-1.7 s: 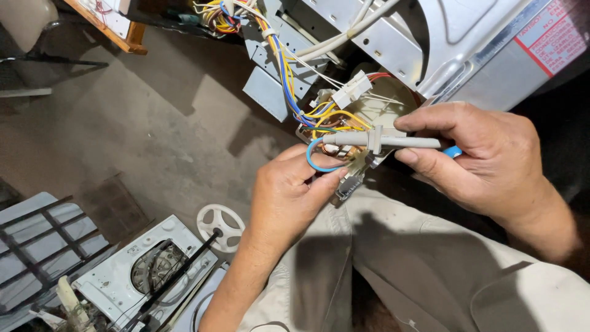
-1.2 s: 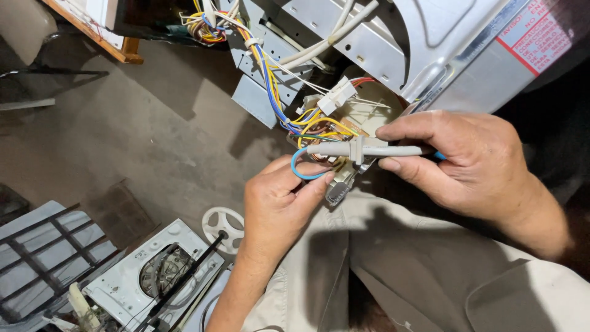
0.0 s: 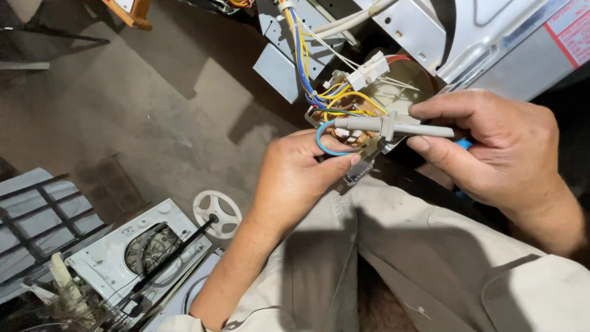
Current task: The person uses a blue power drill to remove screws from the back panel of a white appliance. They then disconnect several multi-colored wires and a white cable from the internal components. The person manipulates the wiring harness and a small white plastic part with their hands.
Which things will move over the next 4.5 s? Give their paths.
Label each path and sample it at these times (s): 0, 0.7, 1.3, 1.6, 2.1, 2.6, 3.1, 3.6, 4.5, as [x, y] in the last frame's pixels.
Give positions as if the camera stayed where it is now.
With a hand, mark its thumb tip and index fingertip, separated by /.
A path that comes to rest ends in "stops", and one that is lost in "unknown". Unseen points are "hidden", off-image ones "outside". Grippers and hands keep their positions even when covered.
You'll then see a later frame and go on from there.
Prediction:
grey power cable with strain relief: [387, 126] [416, 112] [400, 119] [395, 121] [395, 122] [397, 118] [400, 113] [413, 106] [453, 136]
left hand: [355, 156]/[358, 150] [363, 153]/[360, 152] [358, 155]/[373, 136] [347, 150]/[372, 137] [351, 150]/[373, 141] [352, 147]/[371, 139] [350, 144]/[370, 139] [336, 152]/[338, 132] [328, 105]/[336, 102]
right hand: [415, 140]/[423, 111] [434, 125]/[449, 97] [422, 132]/[425, 108] [419, 134]/[420, 109] [418, 134]/[419, 109] [420, 131]/[420, 107] [420, 127]/[425, 103] [429, 121]/[438, 96] [454, 155]/[483, 130]

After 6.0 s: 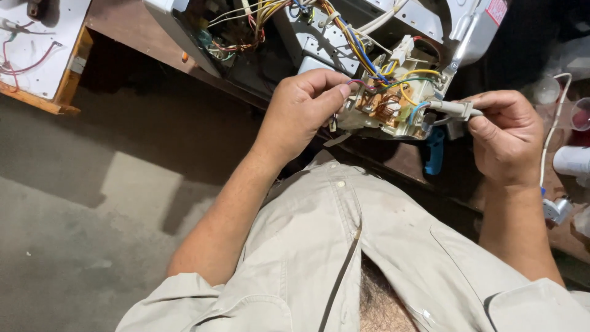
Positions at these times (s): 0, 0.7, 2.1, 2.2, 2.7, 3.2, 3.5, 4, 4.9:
grey power cable with strain relief: [465, 111] [472, 111] [446, 113] [446, 112] [447, 101] [443, 96] [442, 90] [447, 82] [448, 84]
thin red and blue wire with white connector: [358, 84] [377, 83] [371, 100] [370, 94] [373, 93] [372, 99] [366, 97] [374, 91] [370, 93]
left hand: [348, 93]/[356, 96] [368, 75]/[385, 50] [364, 96]/[370, 93] [359, 95]/[374, 89] [368, 91]/[379, 84] [371, 112]/[375, 98] [358, 106]/[361, 99] [359, 104]/[364, 102] [369, 106]/[361, 101]
right hand: [473, 123]/[478, 105] [473, 122]/[480, 105] [452, 124]/[455, 107] [452, 122]/[455, 105] [458, 109]/[457, 95] [458, 101]/[453, 86] [458, 97]/[452, 80] [466, 91]/[456, 72] [462, 90]/[455, 74]

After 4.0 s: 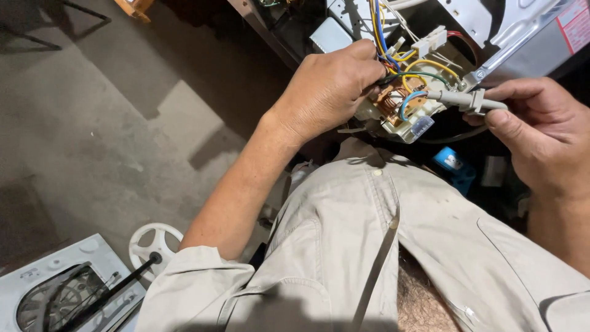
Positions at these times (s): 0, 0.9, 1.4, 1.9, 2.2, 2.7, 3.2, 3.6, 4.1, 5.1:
grey power cable with strain relief: [477, 101] [475, 103] [471, 103] [469, 105] [463, 112] [444, 119] [435, 129] [433, 124] [426, 125] [431, 122]
thin red and blue wire with white connector: [384, 79] [382, 80] [381, 85] [349, 94] [347, 86] hidden hidden hidden hidden hidden
left hand: [366, 88]/[369, 86] [376, 94]/[369, 86] [380, 90]/[369, 89] [345, 108]/[351, 94] [342, 100]/[346, 92] [401, 101]/[420, 80] [387, 115]/[422, 88] [375, 118]/[416, 95] [372, 114]/[410, 94] [364, 117]/[418, 91]
right hand: [491, 117]/[493, 94] [488, 114]/[490, 95] [486, 117]/[487, 96] [482, 124]/[487, 97] [471, 131]/[481, 110] [450, 133]/[455, 127] [438, 141]/[452, 131] [432, 140]/[448, 132] [424, 139]/[436, 129] [431, 136]/[436, 129]

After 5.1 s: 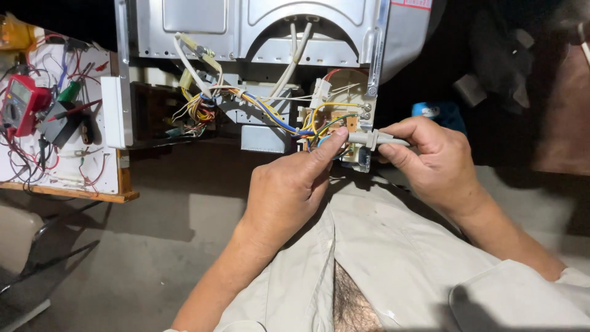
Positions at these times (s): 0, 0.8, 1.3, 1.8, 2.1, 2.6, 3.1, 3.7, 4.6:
thin red and blue wire with white connector: hidden hidden hidden hidden hidden [294, 169] [282, 175] [292, 162] [314, 155]
left hand: [322, 170]/[341, 131] [318, 175]/[342, 132] [314, 178]/[356, 134] [312, 178]/[353, 135] [314, 178]/[349, 131] [296, 181]/[287, 148] [285, 187]/[288, 186] [290, 171]/[295, 174] [313, 161]/[311, 177]
right hand: [381, 147]/[382, 135] [379, 149]/[382, 136] [380, 147]/[377, 134] [375, 145]/[369, 142] [377, 149]/[373, 134] [412, 129]/[407, 109] [418, 116]/[413, 97] [428, 115]/[421, 98] [343, 205]/[341, 195]

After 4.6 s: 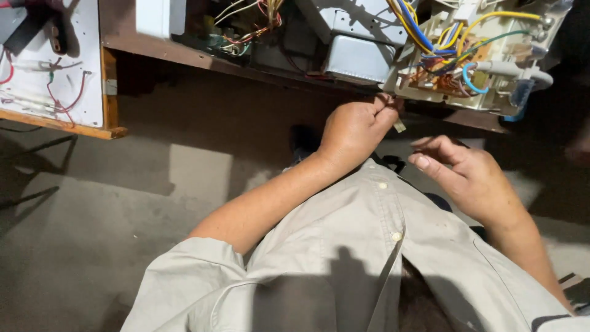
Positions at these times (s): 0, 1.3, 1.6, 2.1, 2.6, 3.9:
thin red and blue wire with white connector: [391, 101] [383, 76] [390, 78] [401, 111] [413, 96] hidden
left hand: [392, 108]/[379, 129] [362, 104]/[348, 111] [363, 111]/[334, 123] [405, 123]/[413, 120] [407, 95]/[418, 99] [399, 92]/[407, 94]
right hand: [419, 164]/[412, 153] [381, 78]/[372, 85] [390, 78]/[377, 83] [394, 110]/[397, 115] [424, 88]/[411, 85] [440, 99]/[411, 112]

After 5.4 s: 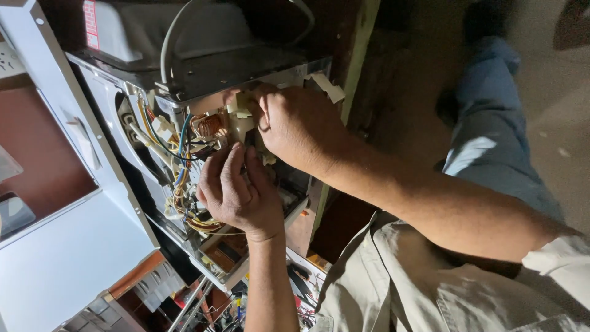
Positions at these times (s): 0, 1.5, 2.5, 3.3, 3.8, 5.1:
left hand: [248, 148]/[239, 147] [229, 162]/[220, 154] [277, 133]/[282, 113] [271, 138]/[276, 128] [275, 137]/[277, 111] [301, 166]/[284, 141]
right hand: [267, 104]/[271, 120] [277, 96]/[272, 93] [283, 94]/[269, 87] [279, 120]/[266, 119] [280, 118]/[254, 117] [270, 123]/[258, 107]

